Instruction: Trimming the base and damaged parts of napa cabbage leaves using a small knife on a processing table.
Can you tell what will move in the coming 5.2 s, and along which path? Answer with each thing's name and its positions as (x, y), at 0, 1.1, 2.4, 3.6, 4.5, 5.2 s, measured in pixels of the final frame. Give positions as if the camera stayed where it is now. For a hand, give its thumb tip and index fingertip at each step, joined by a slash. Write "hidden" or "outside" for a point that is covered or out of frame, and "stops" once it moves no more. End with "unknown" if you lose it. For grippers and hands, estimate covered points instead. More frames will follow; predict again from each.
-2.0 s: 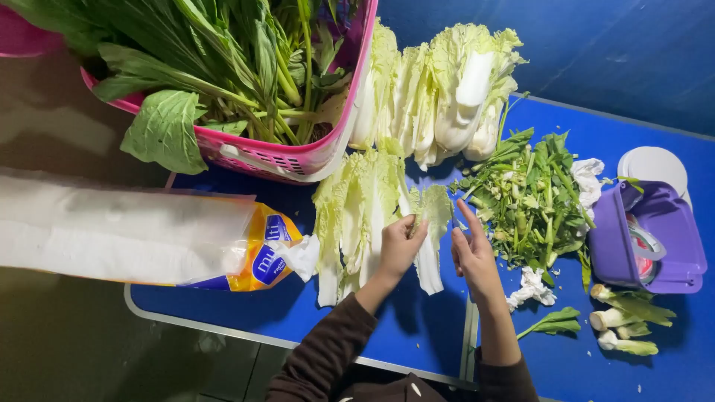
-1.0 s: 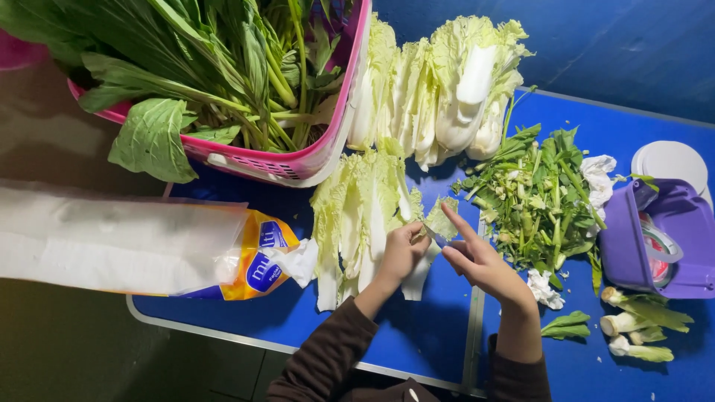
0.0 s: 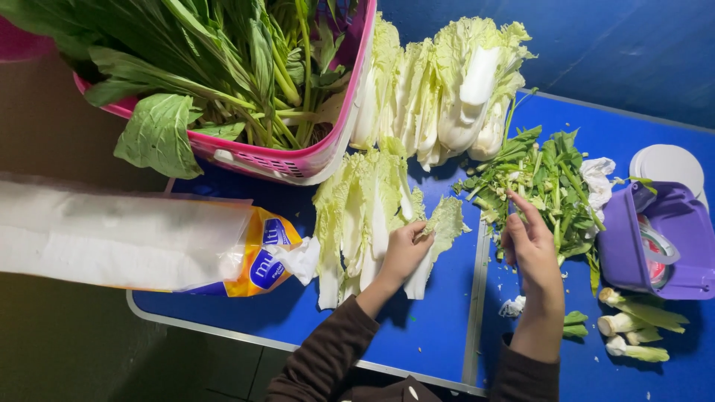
small blue knife: (508, 212) (468, 223) (462, 256) (414, 186) (470, 240) (458, 277)
napa cabbage leaf: (433, 243) (436, 240) (422, 218) (486, 68) stops
small napa cabbage leaf: hidden hidden hidden (406, 203) (442, 214) (408, 230)
left hand: (430, 239)/(430, 232) (434, 240)/(439, 226) (413, 227)/(400, 210) (452, 291)/(455, 290) (450, 253)/(446, 240) (434, 227)/(425, 211)
right hand: (512, 214)/(509, 191) (467, 225)/(457, 198) (441, 262)/(445, 258) (407, 194)/(413, 194) (451, 244)/(456, 241) (458, 266)/(463, 250)

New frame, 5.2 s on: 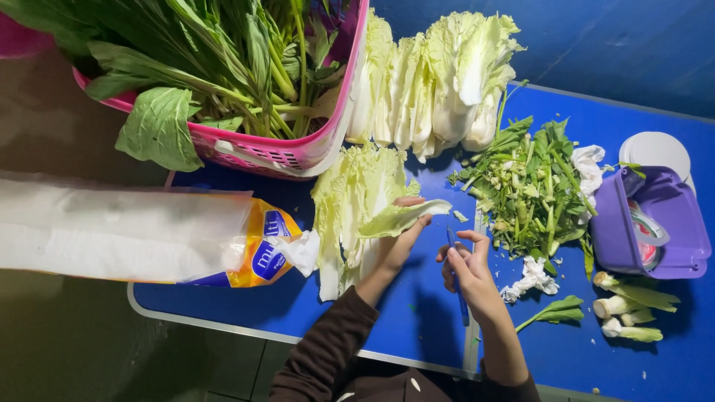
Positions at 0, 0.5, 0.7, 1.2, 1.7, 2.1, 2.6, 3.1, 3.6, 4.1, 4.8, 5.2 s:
small blue knife: (455, 262) (454, 262) (458, 261) (453, 264) (455, 260) (456, 257) (455, 256) (459, 254) (456, 242) (458, 233) (462, 227) (465, 224)
left hand: (430, 214)/(421, 199) (432, 217)/(431, 205) (431, 214)/(429, 202) (432, 216)/(429, 204) (435, 217)/(429, 205) (436, 219)/(431, 207) (435, 218)/(431, 206) (433, 220)/(424, 206) (434, 214)/(419, 201) (438, 219)/(425, 209) (444, 222)/(432, 208) (448, 223)/(436, 209)
right hand: (454, 252)/(459, 236) (453, 248)/(456, 234) (457, 248)/(460, 234) (451, 248)/(457, 231) (454, 246)/(458, 227) (455, 246)/(461, 226) (453, 246)/(458, 223) (462, 243)/(463, 226) (457, 243)/(456, 229) (456, 235)/(459, 221) (460, 233)/(466, 206) (463, 231)/(469, 206)

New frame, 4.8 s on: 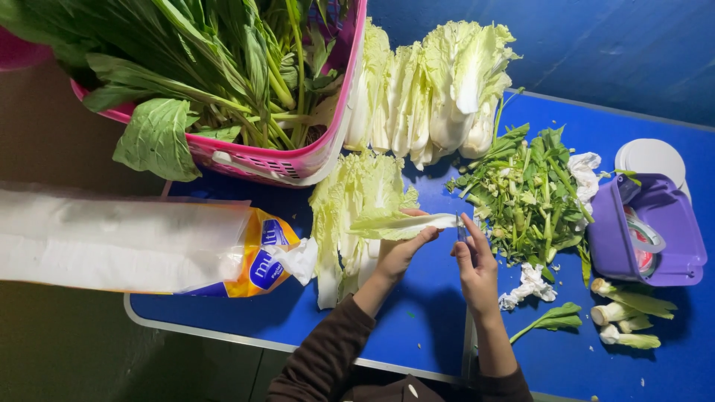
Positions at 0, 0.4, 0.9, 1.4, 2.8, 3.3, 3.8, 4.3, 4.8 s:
small blue knife: (460, 234) (464, 231) (473, 230) (482, 229) (504, 253) (462, 247) (472, 256) (496, 221) (464, 237)
small napa cabbage leaf: (402, 224) (405, 227) (399, 223) (405, 205) (426, 214) (435, 219) (437, 218) (423, 212) (432, 224)
left hand: (443, 230)/(431, 215) (447, 231)/(434, 217) (434, 226)/(424, 215) (427, 225)/(423, 211) (429, 230)/(427, 231) (434, 236)/(433, 236) (431, 229)/(437, 215) (416, 219)/(420, 229) (421, 219)/(423, 237)
right hand: (459, 241)/(465, 214) (461, 239)/(467, 214) (526, 228)/(535, 207) (484, 234)/(478, 218) (508, 225)/(512, 204) (465, 214)/(454, 191) (466, 226)/(459, 199) (496, 226)/(498, 199) (468, 238)/(466, 200)

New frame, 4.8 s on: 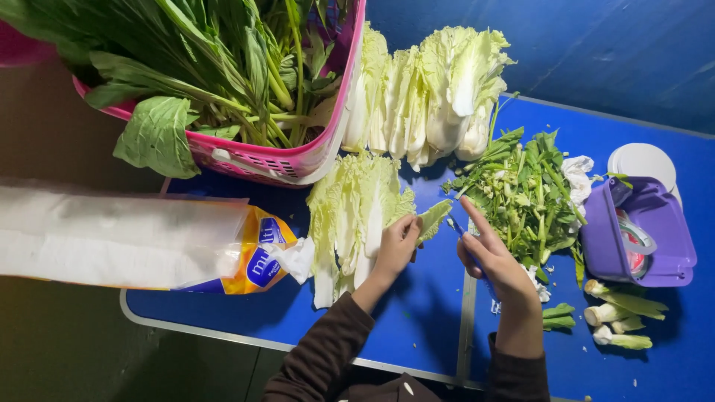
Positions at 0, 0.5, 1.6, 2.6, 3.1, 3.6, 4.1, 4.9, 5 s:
small blue knife: (460, 234) (487, 207) (507, 205) (458, 247) (491, 213) (454, 237) (454, 228) (475, 224) (468, 236)
left hand: (418, 218)/(419, 235) (417, 221)/(422, 236) (423, 227)/(424, 242) (429, 227)/(423, 226) (425, 229)/(420, 231) (426, 229)/(424, 235) (427, 232)/(425, 237) (420, 225)/(416, 220) (421, 222)/(414, 215)
right hand: (464, 235)/(462, 198) (485, 207)/(486, 184) (505, 214)/(540, 193) (452, 225)/(449, 199) (486, 215)/(541, 195) (448, 248)/(445, 207) (441, 228)/(434, 203) (477, 223)/(478, 206) (462, 231)/(459, 206)

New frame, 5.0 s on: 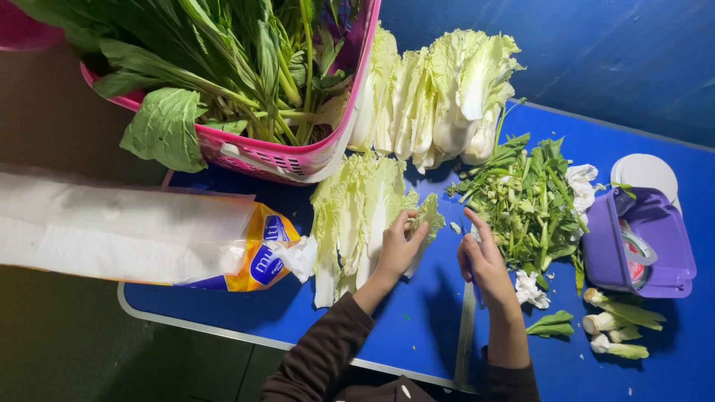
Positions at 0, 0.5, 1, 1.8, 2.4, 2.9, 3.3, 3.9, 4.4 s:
small blue knife: (475, 240) (448, 268) (449, 233) (490, 274) (444, 271) (486, 274) (448, 275) (492, 281) (444, 280)
left hand: (427, 225)/(420, 217) (431, 227)/(426, 230) (428, 230)/(427, 232) (421, 226)/(420, 228) (411, 219)/(408, 222) (420, 224)/(417, 227) (420, 222)/(413, 219) (421, 221)/(417, 218) (420, 218)/(413, 210)
right hand: (469, 235)/(466, 210) (457, 236)/(441, 215) (450, 236)/(445, 216) (496, 234)/(513, 218) (445, 245)/(435, 226) (493, 233)/(504, 212) (445, 248)/(434, 226) (502, 229)/(525, 210) (440, 248)/(427, 229)

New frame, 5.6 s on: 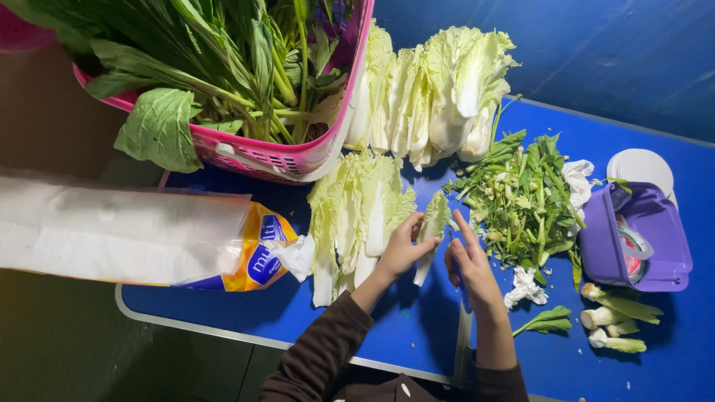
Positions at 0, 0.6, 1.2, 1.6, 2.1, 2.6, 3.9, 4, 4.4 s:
small blue knife: (459, 266) (456, 268) (456, 270) (455, 268) (448, 262) (505, 126) (424, 192) (434, 209) (456, 238)
small napa cabbage leaf: (431, 232) (429, 239) (427, 237) (429, 235) (418, 210) (494, 68) (473, 78) stops
broad napa cabbage leaf: (379, 210) (379, 210) (379, 210) (379, 210) (379, 210) (379, 210) (391, 189) (403, 188) (434, 214)
left hand: (440, 242)/(433, 218) (418, 219)/(428, 226) (420, 212)/(428, 233) (421, 212)/(436, 227) (415, 212)/(396, 192) (417, 215)/(422, 211) (398, 210)/(407, 218) (397, 209)/(405, 215) (423, 226)/(420, 201)
right hand: (455, 239)/(456, 212) (464, 235)/(448, 220) (466, 232)/(449, 248) (474, 233)/(450, 255) (427, 248)/(434, 229) (497, 102)/(506, 89) (410, 191)/(414, 188) (423, 186)/(426, 185) (451, 206)/(459, 218)

